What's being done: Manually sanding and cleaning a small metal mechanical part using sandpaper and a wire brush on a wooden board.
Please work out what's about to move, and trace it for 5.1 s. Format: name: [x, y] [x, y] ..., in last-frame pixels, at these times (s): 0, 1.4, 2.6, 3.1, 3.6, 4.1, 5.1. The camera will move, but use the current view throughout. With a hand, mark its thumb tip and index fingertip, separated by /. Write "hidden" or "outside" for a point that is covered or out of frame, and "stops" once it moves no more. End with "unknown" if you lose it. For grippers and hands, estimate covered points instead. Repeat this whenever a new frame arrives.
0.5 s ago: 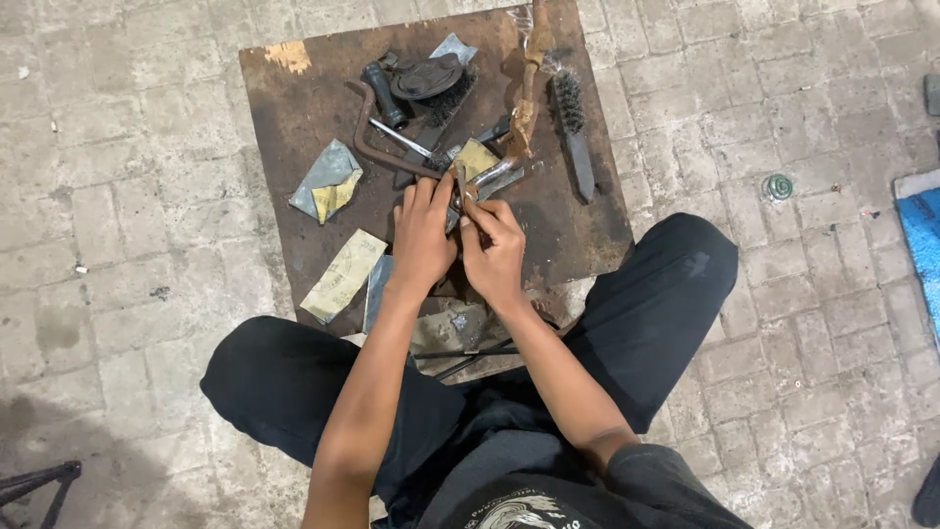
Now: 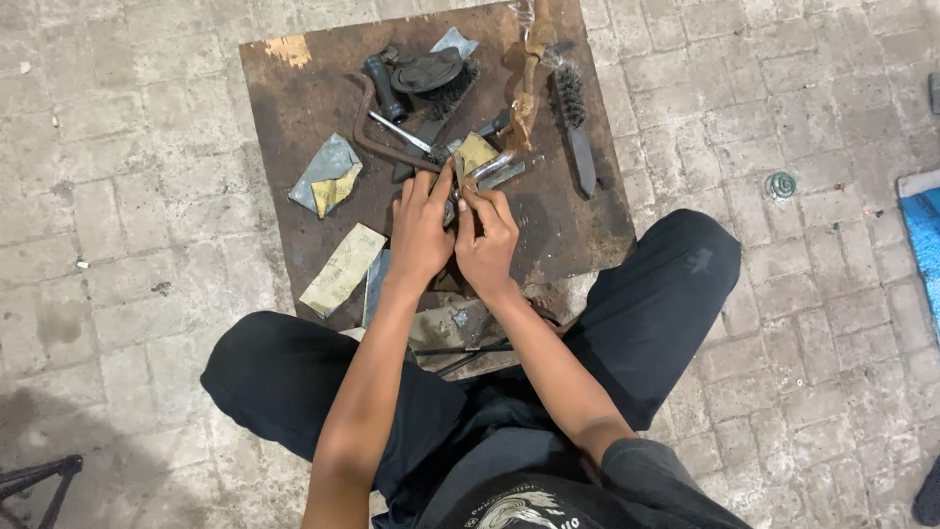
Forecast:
small folded gray sandpaper piece: [460, 176] [474, 200] [467, 189] stops
left hand: [448, 220]/[447, 168] [472, 210]/[474, 194] [453, 226]/[432, 194] [452, 223]/[429, 200] [455, 226]/[430, 198] [457, 228]/[430, 201] [445, 223]/[432, 198]
right hand: [468, 197]/[458, 189] [490, 201]/[489, 212] [468, 201]/[462, 198] [474, 203]/[466, 201] [470, 210]/[461, 199] [459, 204]/[462, 196] [461, 190]/[462, 172]

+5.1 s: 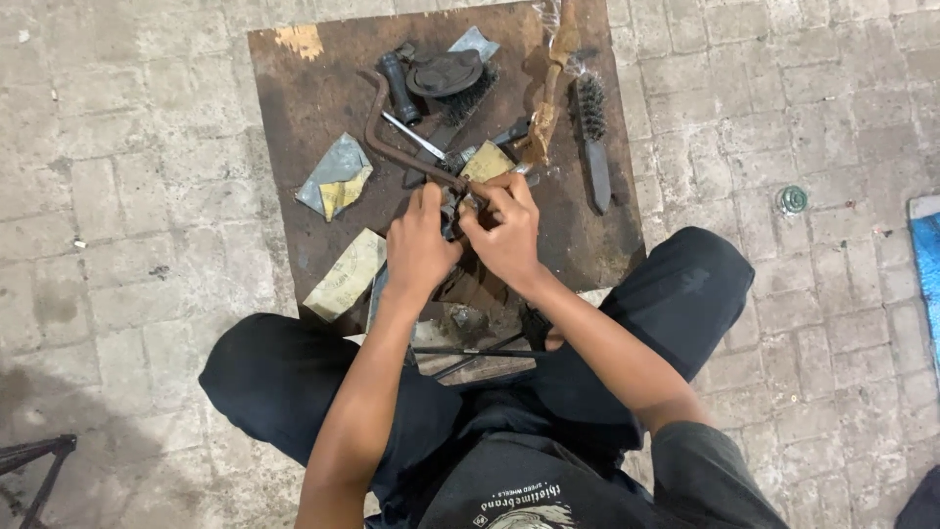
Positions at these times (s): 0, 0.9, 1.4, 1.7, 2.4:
left hand: [449, 232]/[437, 207] [453, 230]/[435, 208] [448, 223]/[435, 205] [446, 229]/[435, 204] [424, 236]/[436, 207]

